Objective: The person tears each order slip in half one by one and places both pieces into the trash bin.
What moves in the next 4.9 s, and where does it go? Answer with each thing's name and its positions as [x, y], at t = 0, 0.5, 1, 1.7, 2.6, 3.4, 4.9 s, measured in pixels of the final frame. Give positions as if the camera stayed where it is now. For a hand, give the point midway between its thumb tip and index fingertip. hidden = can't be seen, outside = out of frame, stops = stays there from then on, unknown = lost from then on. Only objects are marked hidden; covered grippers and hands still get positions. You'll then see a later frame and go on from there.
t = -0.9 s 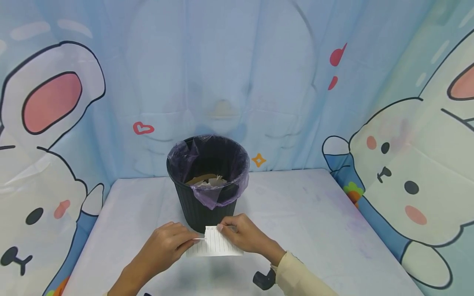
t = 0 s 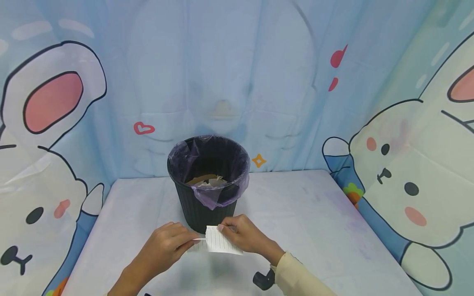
larger white lined order slip half: [221, 241] [222, 241] [223, 239] [222, 238] [223, 236] [224, 235] [229, 158]
smaller white lined order slip half: [198, 245] [198, 245] [199, 242] [198, 239] [200, 240] [201, 242] [188, 166]
left hand: [213, 237] [212, 238] [215, 238] [214, 237] [215, 238] [215, 239] [200, 159]
right hand: [233, 228] [233, 228] [235, 227] [235, 226] [236, 224] [238, 224] [248, 149]

